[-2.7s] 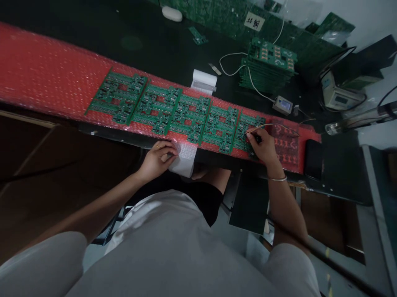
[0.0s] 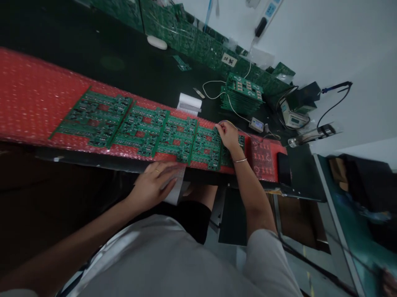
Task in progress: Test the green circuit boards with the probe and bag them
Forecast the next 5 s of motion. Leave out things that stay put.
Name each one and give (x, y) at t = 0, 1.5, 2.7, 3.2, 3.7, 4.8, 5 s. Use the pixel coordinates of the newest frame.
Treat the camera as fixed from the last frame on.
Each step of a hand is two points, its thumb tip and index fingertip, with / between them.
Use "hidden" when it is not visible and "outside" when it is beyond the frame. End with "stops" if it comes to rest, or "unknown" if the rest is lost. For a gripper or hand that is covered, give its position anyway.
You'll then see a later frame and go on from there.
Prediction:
test probe with thin wire: (218, 125) (218, 126) (223, 124) (220, 121) (221, 122) (230, 139) (225, 146)
white label strip: (176, 185) (174, 185) (179, 200) stops
left hand: (175, 178)/(182, 171) (170, 179)/(171, 180) unknown
right hand: (216, 122)/(217, 128) (217, 125)/(217, 128) (223, 120)/(223, 128) (219, 120)/(218, 127) (221, 120)/(218, 124) (228, 141)/(226, 143) (223, 147)/(220, 148)

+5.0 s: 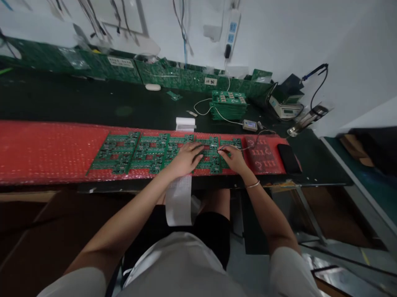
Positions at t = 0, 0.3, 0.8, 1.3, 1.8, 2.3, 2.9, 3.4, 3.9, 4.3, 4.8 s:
test probe with thin wire: (220, 149) (216, 154) (215, 155) (214, 156) (214, 155) (220, 151) (220, 150) (209, 149) (205, 152) stops
left hand: (202, 155)/(205, 147) (183, 171)/(188, 166) (176, 191)/(180, 188) (184, 190)/(186, 188) (182, 189)/(185, 190) (211, 167)/(213, 170) (214, 171)/(216, 168) (214, 179)/(216, 171) (184, 192)/(188, 187) (186, 191)/(187, 188) (186, 188)/(188, 189)
right hand: (218, 150)/(218, 152) (213, 156)/(213, 158) (212, 157)/(212, 159) (212, 157)/(211, 158) (212, 157)/(212, 158) (219, 151)/(219, 154) (220, 151)/(219, 154) (208, 150)/(208, 152) (205, 155)/(202, 157) stops

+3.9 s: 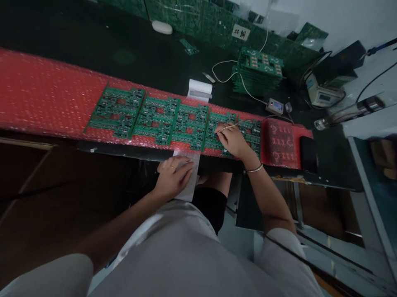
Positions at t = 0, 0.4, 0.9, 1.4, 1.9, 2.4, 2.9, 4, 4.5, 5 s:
test probe with thin wire: (218, 130) (218, 127) (218, 127) (227, 123) (227, 124) (228, 120) (203, 101) stops
white label strip: (188, 174) (187, 175) (188, 175) (184, 175) (184, 175) (184, 175) (184, 175) (179, 173) (179, 178) (179, 179)
left hand: (190, 169)/(195, 165) (191, 167)/(192, 164) (192, 165)/(193, 166) (207, 127)/(207, 129) (213, 122)/(212, 124) (215, 133)/(216, 129) (192, 162)/(199, 151) (160, 167)/(165, 160) (165, 167)/(170, 162) (173, 167)/(175, 162)
right hand: (218, 134)/(214, 135) (217, 132)/(214, 132) (217, 132)/(215, 132) (226, 126)/(223, 126) (226, 126)/(224, 125) (226, 121)/(224, 121) (198, 98)/(204, 106) (197, 100)/(203, 107) stops

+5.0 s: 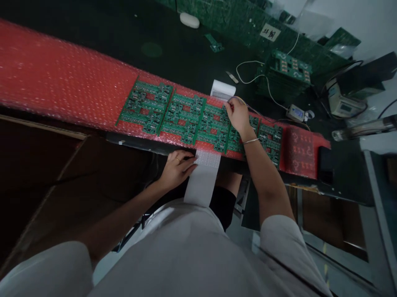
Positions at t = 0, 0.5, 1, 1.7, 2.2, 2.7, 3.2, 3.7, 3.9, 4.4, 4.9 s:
test probe with thin wire: (226, 102) (227, 102) (226, 102) (227, 101) (235, 110) (223, 129) (222, 130) (222, 129) (221, 129) (229, 126) (229, 141)
left hand: (196, 164)/(198, 160) (194, 162)/(195, 164) (216, 118)/(218, 120) (221, 114)/(222, 114) (218, 123)/(225, 120) (209, 126)/(216, 120) (199, 164)/(201, 162) (196, 162)/(198, 165) (195, 163)/(197, 166) (215, 142)/(215, 144) (215, 141)/(216, 143)
right hand: (223, 101)/(226, 106) (224, 102)/(225, 107) (225, 102)/(225, 106) (226, 103)/(224, 106) (233, 108)/(233, 116) (220, 130)/(222, 133) (219, 130)/(221, 134) (220, 130)/(221, 134) (219, 131)/(221, 134) (228, 126)/(228, 129) (227, 143)/(224, 143)

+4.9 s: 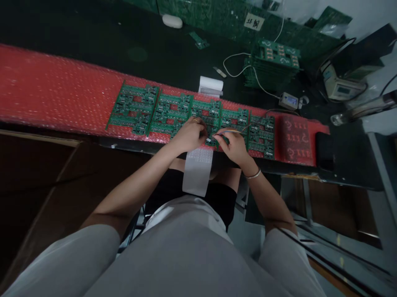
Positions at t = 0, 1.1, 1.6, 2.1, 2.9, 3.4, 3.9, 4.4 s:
test probe with thin wire: (216, 134) (201, 117) (200, 117) (199, 116) (198, 117) (222, 106) (212, 100) (208, 106)
left hand: (205, 136)/(206, 138) (183, 120)/(184, 122) (185, 113)/(187, 115) (193, 111)/(195, 114) (191, 112)/(200, 113) (203, 140)/(209, 128) (200, 158)/(206, 147) (192, 164)/(196, 156)
right hand: (214, 137)/(213, 138) (199, 118)/(196, 120) (197, 120)/(196, 121) (197, 119)/(199, 121) (196, 120)/(197, 121) (221, 105)/(223, 111) (209, 101)/(211, 101) (204, 107)/(206, 108)

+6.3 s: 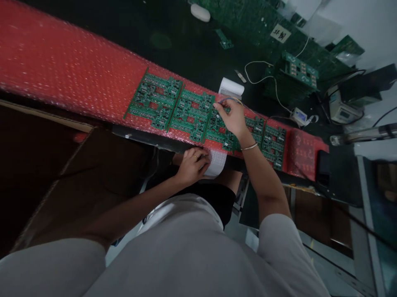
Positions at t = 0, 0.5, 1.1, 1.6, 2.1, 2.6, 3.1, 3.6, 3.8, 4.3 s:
test probe with thin wire: (216, 104) (219, 99) (206, 88) (205, 90) (207, 90) (205, 89) (219, 96) (217, 103) (215, 104) (213, 105)
left hand: (209, 163)/(209, 163) (203, 159)/(205, 160) (189, 107)/(191, 111) (197, 101)/(199, 105) unknown
right hand: (213, 103)/(216, 106) (216, 98)/(218, 103) (201, 87)/(205, 92) (203, 89)/(205, 94) (205, 90)/(204, 94) (202, 87)/(204, 94) (217, 94)/(220, 104) (215, 101)/(217, 110) (214, 102)/(215, 110) (211, 102)/(213, 110)

